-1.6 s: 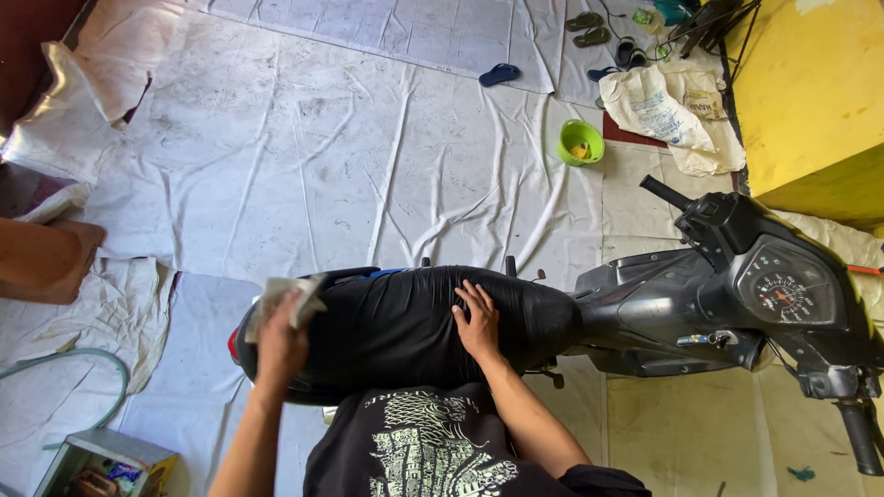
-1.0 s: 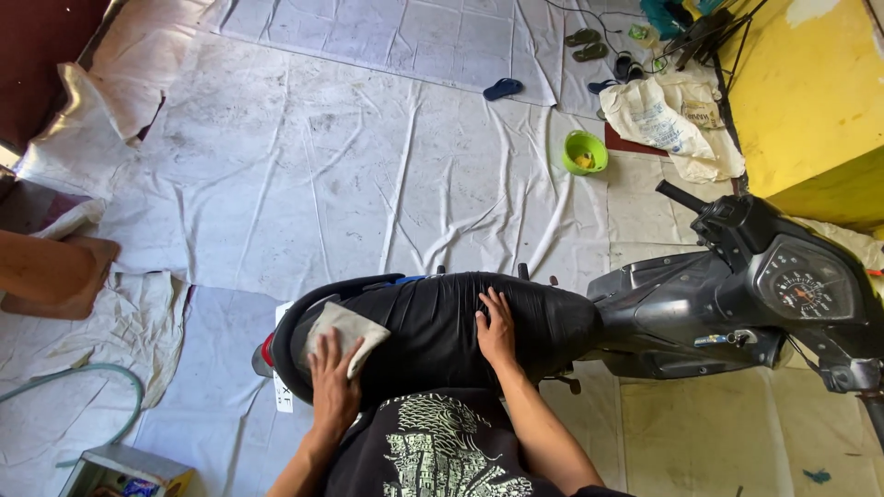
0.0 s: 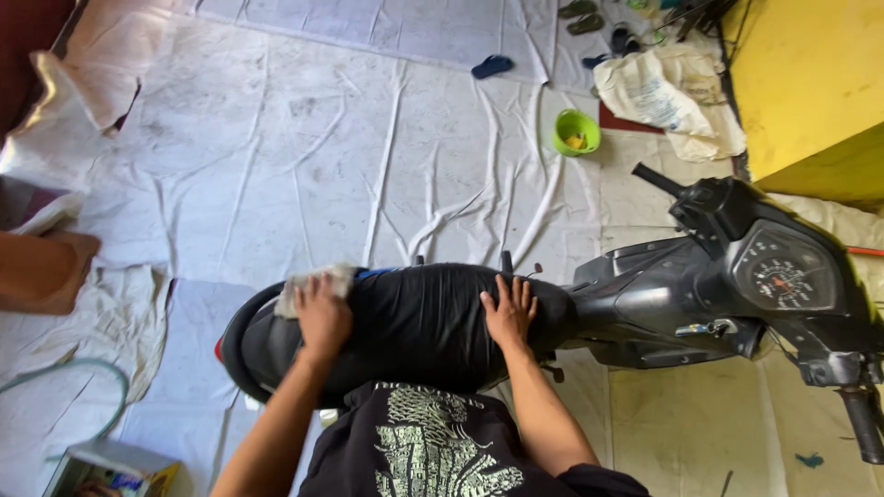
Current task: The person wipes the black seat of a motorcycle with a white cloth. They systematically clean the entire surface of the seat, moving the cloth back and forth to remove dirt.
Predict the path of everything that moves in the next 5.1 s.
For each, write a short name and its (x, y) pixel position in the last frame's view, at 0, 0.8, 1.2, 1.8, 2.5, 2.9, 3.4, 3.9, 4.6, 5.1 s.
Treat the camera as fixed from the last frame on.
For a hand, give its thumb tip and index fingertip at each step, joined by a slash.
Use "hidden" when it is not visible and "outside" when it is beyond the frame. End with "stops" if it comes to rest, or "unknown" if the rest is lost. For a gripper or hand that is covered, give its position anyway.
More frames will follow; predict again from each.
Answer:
white cleaning cloth: (316, 287) (452, 326) (488, 297) (378, 301) (525, 281) (378, 282) (366, 350) (553, 324) (372, 316) (500, 258)
left hand: (331, 291)/(332, 280) (454, 298)/(454, 306) (354, 301)/(346, 289) (280, 315)/(284, 305) (230, 314)/(264, 310) (242, 321)/(279, 315) (241, 323)/(280, 318) (239, 323)/(267, 315) (244, 316)/(269, 309) (254, 323)/(276, 316)
right hand: (480, 292)/(496, 272) (467, 294)/(458, 282) (485, 290)/(492, 279) (371, 314)/(371, 299) (529, 271)/(532, 273) (362, 282)/(368, 283) (373, 370)/(348, 365) (542, 333)/(545, 323) (378, 302)/(379, 292) (513, 238)/(506, 243)

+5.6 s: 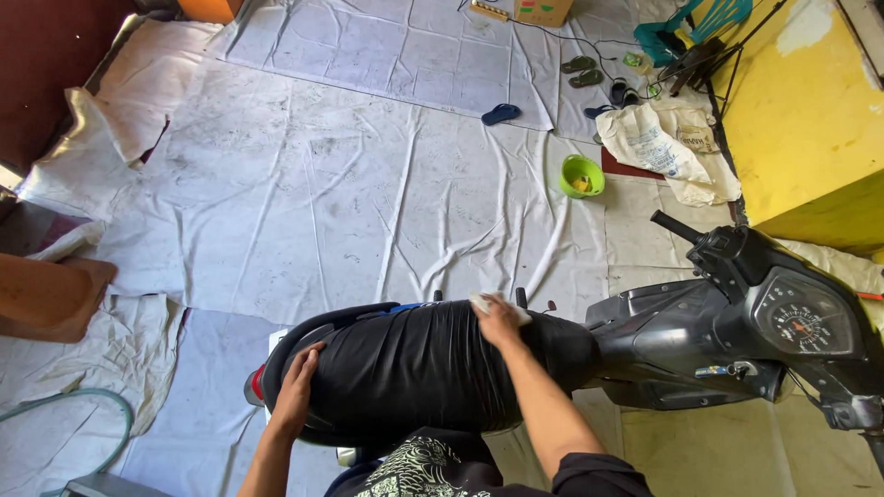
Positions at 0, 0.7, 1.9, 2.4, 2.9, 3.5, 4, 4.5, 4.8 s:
white cleaning cloth: (499, 309) (412, 327) (543, 328) (408, 360) (541, 339) (401, 362) (505, 338) (496, 338) (488, 342)
right hand: (477, 307)/(480, 301) (387, 345)/(383, 320) (521, 316)/(526, 319) (396, 380)/(390, 366) (546, 331)/(544, 345) (390, 387)/(395, 368) (517, 331)/(524, 326) (470, 362)/(483, 358) (473, 342)/(507, 319)

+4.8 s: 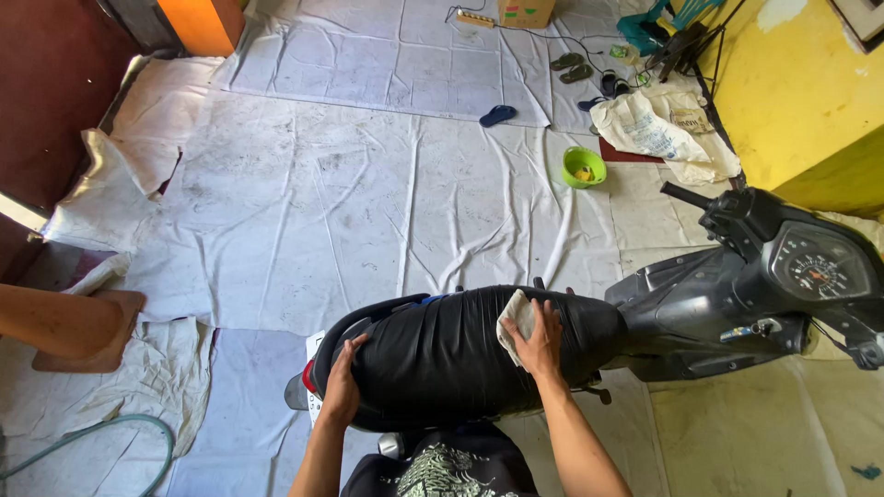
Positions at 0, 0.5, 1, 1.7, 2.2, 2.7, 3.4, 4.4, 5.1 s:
white cleaning cloth: (515, 323) (513, 319) (533, 302) (428, 317) (520, 301) (409, 349) (547, 304) (539, 315) (442, 335)
right hand: (501, 324)/(531, 300) (501, 322)/(523, 301) (537, 300)/(540, 282) (426, 331)/(410, 307) (525, 291)/(527, 288) (408, 358)/(389, 348) (547, 315)/(550, 283) (539, 328)/(546, 293) (460, 345)/(450, 311)

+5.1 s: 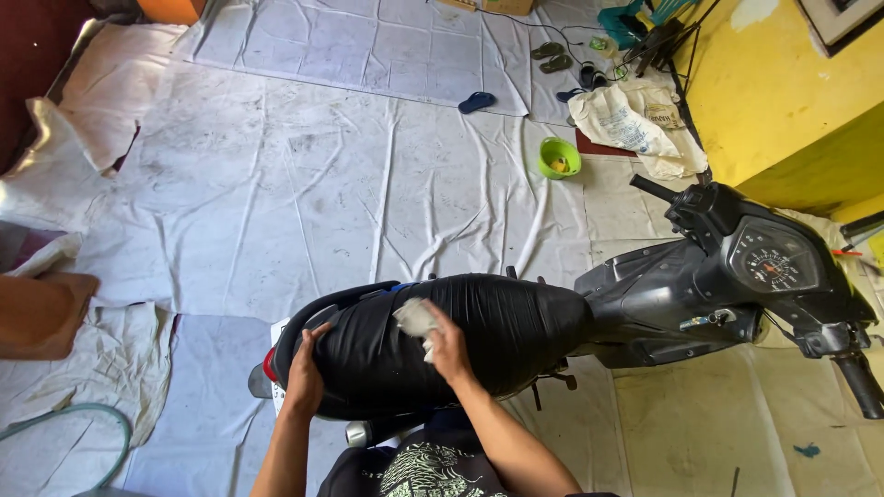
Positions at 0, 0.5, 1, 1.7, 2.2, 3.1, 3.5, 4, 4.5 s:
white cleaning cloth: (417, 323) (543, 279) (418, 304) (541, 278) (445, 283) (440, 300) (411, 334) (469, 297) (496, 289)
left hand: (304, 329)/(335, 323) (314, 331)/(336, 328) stops
right hand: (434, 334)/(425, 299) (543, 287)/(543, 265) (424, 316)/(402, 297) (551, 281)/(545, 266) (451, 290)/(439, 273) (429, 306)/(421, 287) (416, 340)/(414, 312) (462, 304)/(459, 281) (499, 293)/(503, 273)

